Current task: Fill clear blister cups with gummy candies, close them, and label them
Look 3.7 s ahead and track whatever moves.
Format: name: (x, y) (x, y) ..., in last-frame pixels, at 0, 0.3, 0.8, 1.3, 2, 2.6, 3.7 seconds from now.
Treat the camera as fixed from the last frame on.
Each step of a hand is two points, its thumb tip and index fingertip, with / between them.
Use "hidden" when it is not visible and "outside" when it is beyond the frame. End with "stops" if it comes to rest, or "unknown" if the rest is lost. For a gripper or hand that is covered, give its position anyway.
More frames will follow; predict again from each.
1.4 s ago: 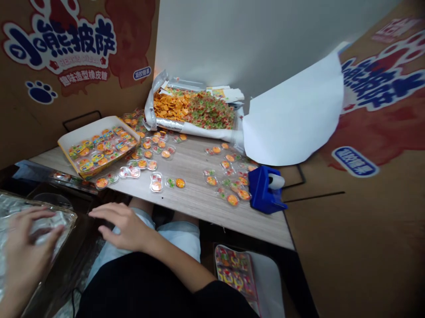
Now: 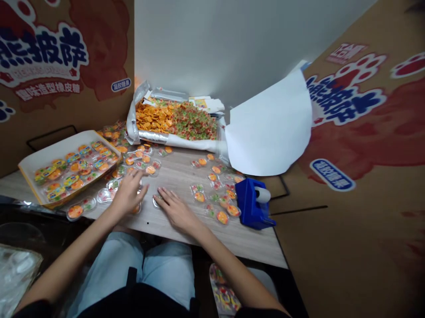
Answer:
sheet of colorful label stickers: (269, 128) (269, 128) (269, 128) (269, 128) (269, 128) (269, 128) (262, 122)
clear blister cup with pale contents: (136, 205) (134, 202) (134, 202) (141, 201) (128, 191) hidden hidden
clear blister cup of gummies: (158, 201) (158, 201) (159, 200) (174, 186) hidden hidden hidden
left hand: (144, 181)/(148, 175) (144, 146)/(148, 145) (161, 115)/(157, 114) (143, 199)/(143, 181) (109, 206)/(105, 192) (155, 194)/(151, 171) (139, 190)/(136, 172)
right hand: (163, 210)/(153, 197) (152, 228)/(153, 196) (153, 225)/(155, 195) (166, 195)/(173, 176) (126, 190)/(133, 169) (153, 173)/(151, 162) (283, 153)/(284, 152)

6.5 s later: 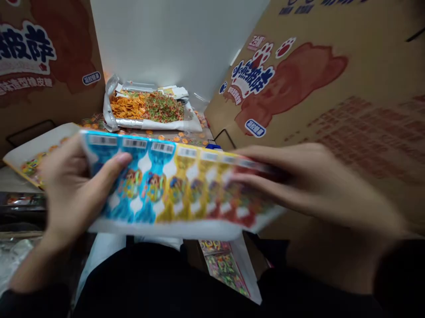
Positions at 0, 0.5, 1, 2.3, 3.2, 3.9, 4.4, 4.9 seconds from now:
sheet of colorful label stickers: (183, 187) (167, 205) (167, 202) stops
clear blister cup of gummies: hidden (121, 160) (121, 160) (113, 160) (138, 166) (139, 164) (141, 164) (137, 165)
blue label sticker: (100, 177) (137, 194) (136, 192) (135, 157) (134, 160) (134, 161) (139, 167) (136, 167)
blue label sticker: (129, 181) (140, 192) (144, 196) (138, 190) stops
blue label sticker: (154, 184) hidden hidden (145, 189) stops
left hand: (136, 158)/(124, 168) (133, 179)/(136, 187) (133, 177)/(136, 183) (123, 161)/(117, 157) (138, 158)/(135, 162) (136, 161)/(134, 165) (139, 164)/(139, 164) (138, 167)/(137, 168)
right hand: (207, 178)/(196, 165) (137, 178)/(131, 178) (136, 178)/(131, 179) (147, 157)/(153, 158) (147, 159)/(151, 162) (141, 162)/(148, 156) (142, 162)/(145, 162) (140, 164)/(139, 163)

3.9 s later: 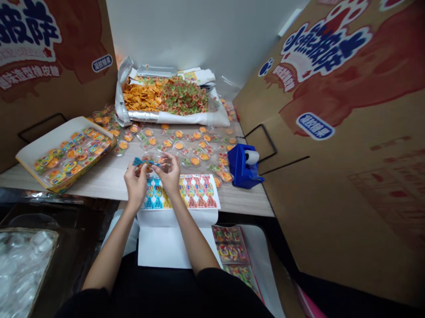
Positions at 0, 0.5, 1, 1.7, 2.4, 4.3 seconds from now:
clear blister cup of gummies: (150, 166) (153, 167) (148, 168) (42, 149) (56, 155) (74, 157)
blue label sticker: (145, 163) (151, 169) (147, 169) (44, 147) (53, 153) hidden
left hand: (147, 164)/(145, 167) (150, 167)/(151, 166) (149, 170)/(148, 170) (47, 156)/(39, 144) (51, 156)/(46, 148) (83, 158)/(86, 150)
right hand: (153, 164)/(161, 156) (153, 164)/(158, 164) (151, 167)/(150, 165) (147, 174)/(144, 169) (148, 177)/(144, 174) (147, 177)/(143, 179)

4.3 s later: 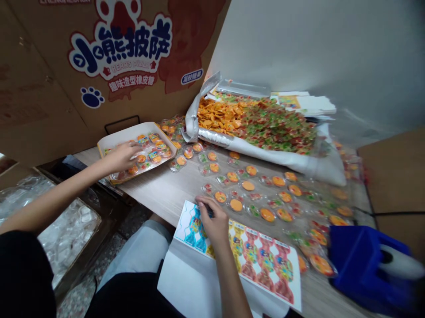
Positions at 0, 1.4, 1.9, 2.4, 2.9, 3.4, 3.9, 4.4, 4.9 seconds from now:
blue label sticker: (194, 225) (194, 225) (194, 225) (194, 225) (194, 229) (196, 227) outside (237, 195) (237, 198)
clear blister cup of gummies: hidden hidden hidden hidden hidden hidden hidden (216, 186) (228, 201)
left hand: (144, 156)/(149, 148) (179, 203)/(190, 193) (182, 212)/(194, 202) (181, 211)/(192, 201) (181, 211)/(191, 199) (181, 210)/(193, 199) (194, 197)/(205, 186) (220, 187)/(221, 185) (236, 207)/(226, 199)
right hand: (201, 202)/(195, 201) (196, 206)/(191, 202) (201, 211)/(196, 208) (200, 209)/(197, 213) (202, 211)/(197, 207) (198, 210)/(196, 208) outside (252, 213)/(254, 213) (249, 210)/(251, 211)

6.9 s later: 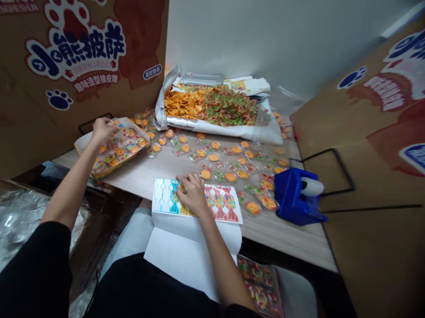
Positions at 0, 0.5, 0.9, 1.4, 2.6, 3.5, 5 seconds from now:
blue label sticker: (174, 197) (174, 197) (174, 197) (175, 199) (280, 162) (189, 158) (185, 163)
clear blister cup of gummies: hidden hidden hidden hidden hidden (179, 151) (189, 163)
right hand: (179, 186)/(175, 179) (179, 183)/(172, 181) (175, 182)/(170, 184) (175, 191)/(169, 186) (289, 161)/(270, 174) (193, 162)/(199, 163) (189, 163)/(192, 164)

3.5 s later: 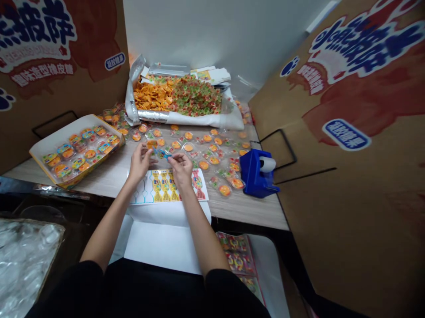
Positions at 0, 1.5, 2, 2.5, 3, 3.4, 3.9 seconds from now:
blue label sticker: (163, 155) (160, 160) (159, 160) (93, 133) hidden hidden hidden
clear blister cup of gummies: (153, 148) (164, 159) (161, 158) (93, 134) hidden hidden hidden
left hand: (154, 150)/(152, 148) (158, 160)/(159, 158) (158, 164)/(158, 163) (105, 132)/(97, 130) (137, 164)/(143, 155) (141, 173)/(149, 166) (140, 174)/(148, 163)
right hand: (168, 158)/(174, 157) (164, 159)/(167, 160) (165, 160)/(163, 161) (160, 169)/(156, 165) (155, 175)/(151, 175) stops

